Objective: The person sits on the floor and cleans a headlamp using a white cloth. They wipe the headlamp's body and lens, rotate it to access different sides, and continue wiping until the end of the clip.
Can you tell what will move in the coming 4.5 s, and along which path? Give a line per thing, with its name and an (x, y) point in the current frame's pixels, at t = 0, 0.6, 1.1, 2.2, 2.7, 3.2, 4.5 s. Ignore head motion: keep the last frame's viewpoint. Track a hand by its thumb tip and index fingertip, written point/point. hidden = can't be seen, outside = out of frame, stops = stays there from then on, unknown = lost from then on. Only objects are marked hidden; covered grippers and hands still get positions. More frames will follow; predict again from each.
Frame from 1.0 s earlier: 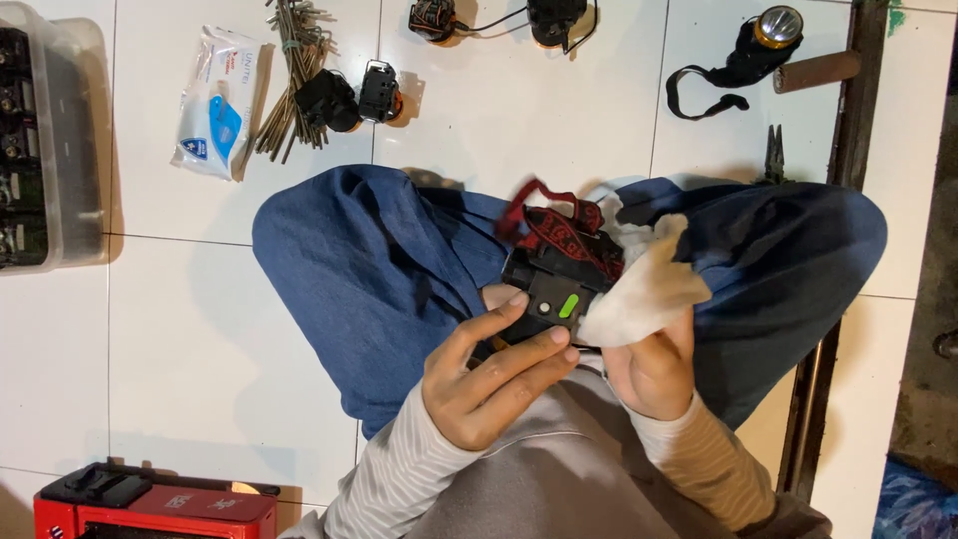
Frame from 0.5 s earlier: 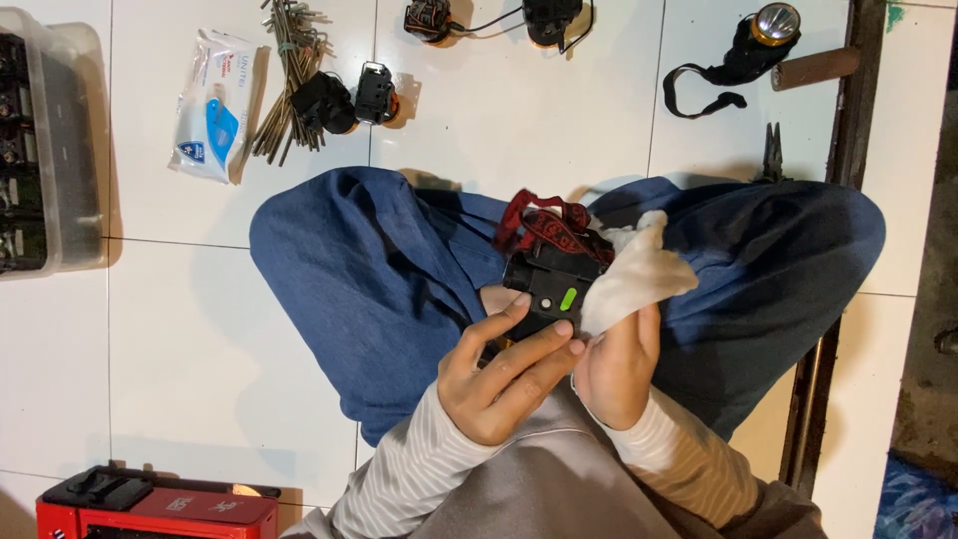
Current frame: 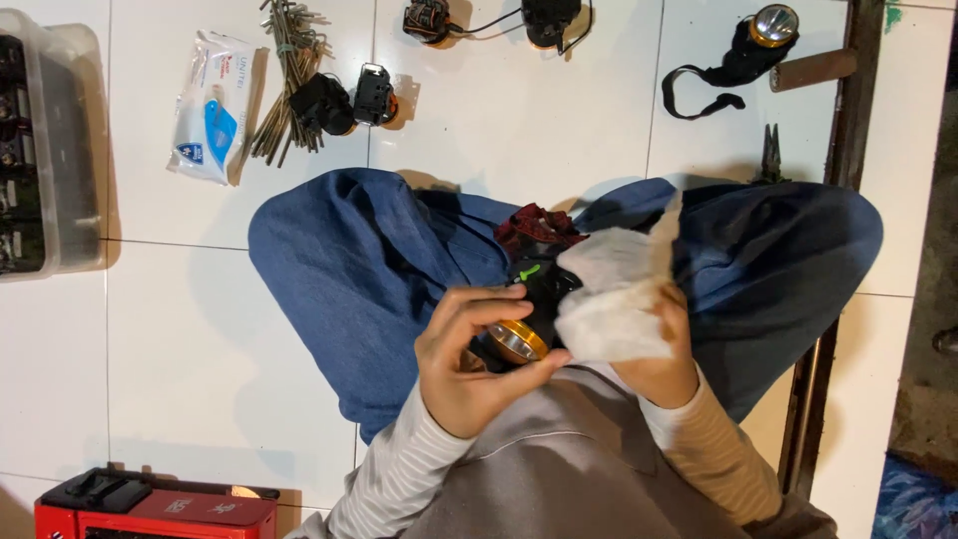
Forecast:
black headlamp with red strap and green button: (531, 292) (528, 276) (523, 271) (536, 283) (527, 282) (532, 287) (547, 298)
white cleaning cloth: (617, 296) (600, 269) (593, 269) (627, 294) (605, 294) (614, 296) (632, 292)
left hand: (571, 364)/(528, 313) (567, 334)/(541, 308) (546, 321)/(553, 309) (565, 341)/(533, 307) (567, 352)/(532, 313) (565, 354)/(529, 323) (568, 365)/(536, 339)
right hand: (609, 304)/(616, 278) (574, 288)/(586, 270) (566, 286)/(579, 276) (630, 314)/(647, 276) (571, 331)/(607, 281) (581, 331)/(608, 304) (610, 315)/(624, 280)

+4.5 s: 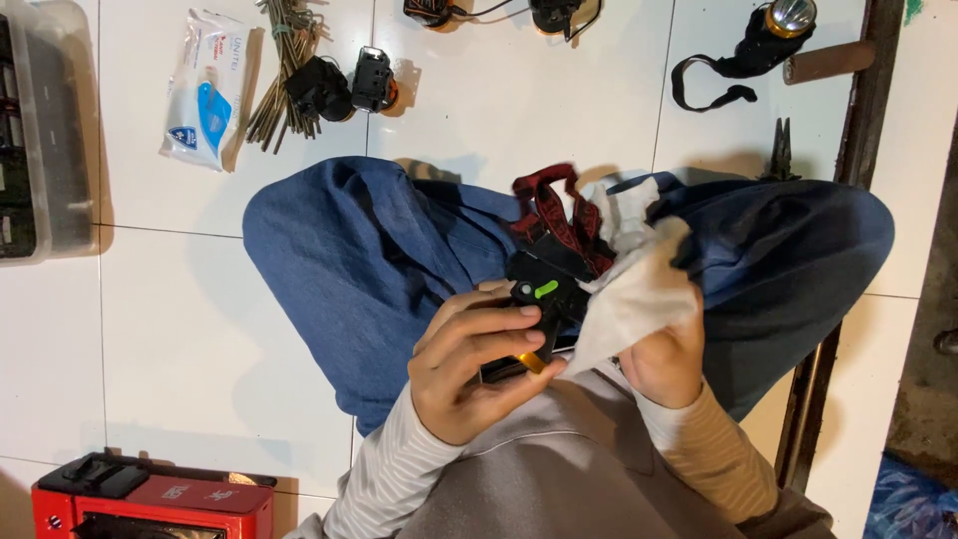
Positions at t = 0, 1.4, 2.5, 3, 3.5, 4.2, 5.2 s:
black headlamp with red strap and green button: (545, 295) (544, 341) (555, 339) (552, 325) (548, 316) (513, 302) (509, 287)
white cleaning cloth: (632, 287) (660, 333) (661, 370) (625, 354) (622, 343) (566, 274) (567, 271)
left hand: (565, 365)/(532, 340) (550, 417)/(490, 395) (555, 409)/(500, 383) (564, 399)/(521, 383) (561, 382)/(527, 377) (542, 359)/(482, 327) (524, 342)/(476, 313)
right hand: (609, 311)/(624, 276) (628, 285)/(622, 292) (588, 380)/(642, 302) (684, 344)/(695, 328) (629, 352)/(626, 308) (575, 300)/(587, 302) (560, 282)/(572, 274)

